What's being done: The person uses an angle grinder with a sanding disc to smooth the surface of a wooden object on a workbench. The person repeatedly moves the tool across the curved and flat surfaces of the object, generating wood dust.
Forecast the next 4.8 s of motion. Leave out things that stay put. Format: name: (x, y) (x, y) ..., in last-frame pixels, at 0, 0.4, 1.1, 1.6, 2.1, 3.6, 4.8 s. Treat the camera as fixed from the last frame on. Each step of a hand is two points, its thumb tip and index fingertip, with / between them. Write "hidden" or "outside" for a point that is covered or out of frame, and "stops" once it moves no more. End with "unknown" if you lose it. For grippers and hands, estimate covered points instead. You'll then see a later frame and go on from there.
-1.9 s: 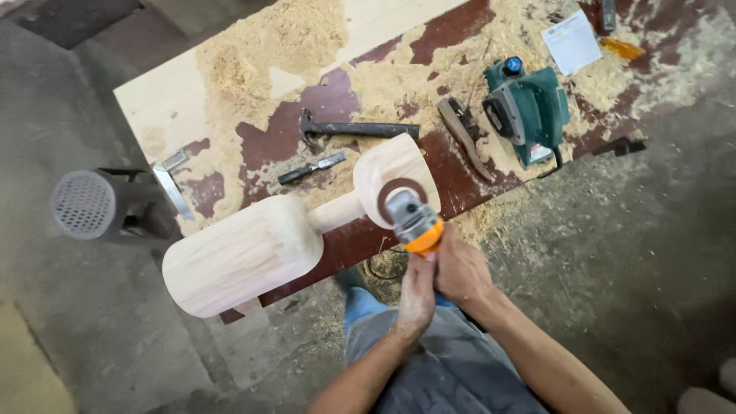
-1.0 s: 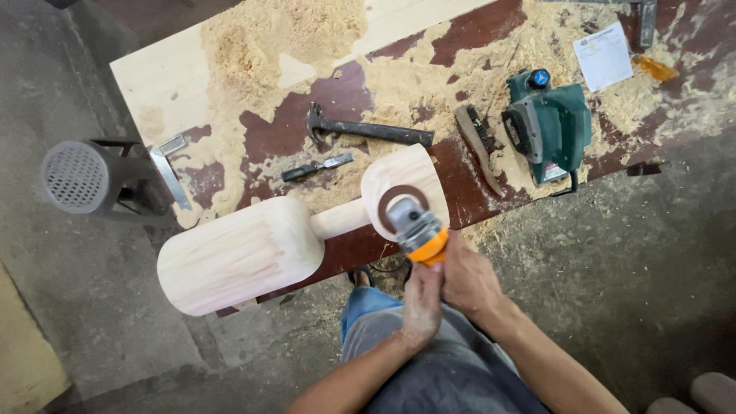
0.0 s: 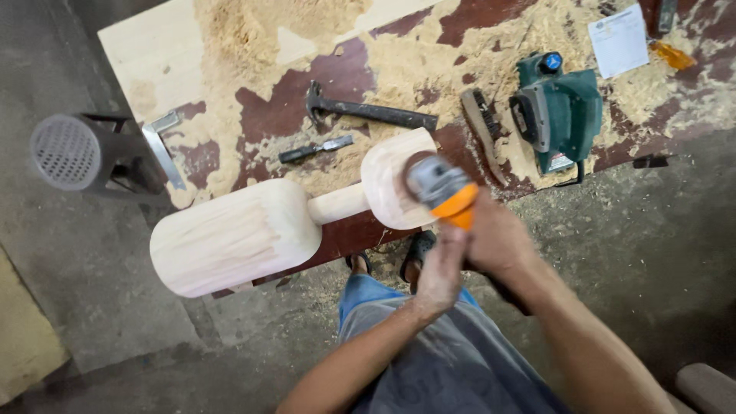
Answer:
orange and black angle grinder: (458, 206) (565, 245) (561, 285) (521, 276) (420, 245) (445, 199) (426, 254)
dumbbell-shaped pale wooden workpiece: (296, 215) (299, 218) (315, 203) (289, 230) (284, 220) stops
left hand: (461, 237)/(469, 246) (382, 227)/(361, 186) (355, 208)/(353, 184) (340, 233)/(337, 203) (413, 265)/(439, 263) (449, 231)/(460, 224) (432, 287)/(441, 274)
right hand: (450, 224)/(469, 215) (539, 242)/(569, 236) (543, 286)/(562, 277) (500, 277)/(525, 264) (409, 259)/(438, 238) (430, 217)/(465, 195) (410, 268)/(439, 243)

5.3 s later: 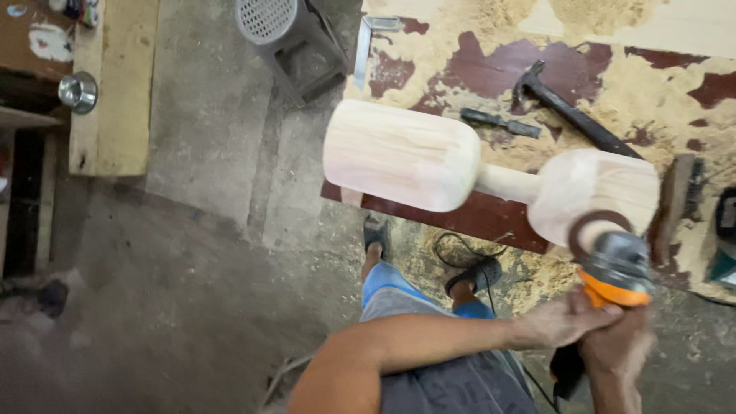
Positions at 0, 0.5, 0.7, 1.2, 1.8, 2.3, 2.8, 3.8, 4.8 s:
orange and black angle grinder: (609, 293) (433, 212) (416, 189) (379, 167) (515, 206) (374, 189) (503, 216) (467, 220) (440, 225)
left hand: (618, 317)/(626, 303) (432, 225)/(445, 219) (408, 199)/(425, 203) (372, 177)/(400, 180) (504, 224)/(519, 232) (367, 202)/(387, 196) (488, 235)/(508, 229) (451, 234)/(475, 235) (424, 247)/(448, 239)
right hand: (573, 292)/(598, 288) (410, 214)/(449, 214) (389, 190)/(429, 195) (356, 173)/(396, 174) (475, 197)/(520, 213) (365, 199)/(393, 193) (468, 212)/(502, 216) (446, 223)/(481, 222) (420, 230)/(460, 229)

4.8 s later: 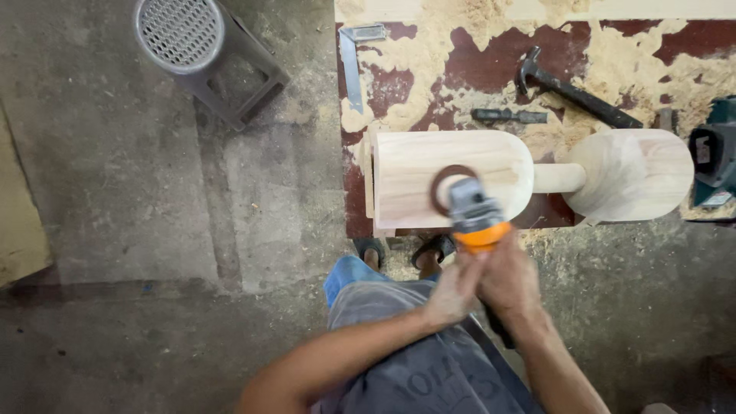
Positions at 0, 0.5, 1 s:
left hand: (482, 268)/(493, 249) (485, 267)/(492, 271) (477, 266)/(489, 270)
right hand: (468, 250)/(499, 236) (465, 254)/(497, 239) (458, 264)/(490, 239)

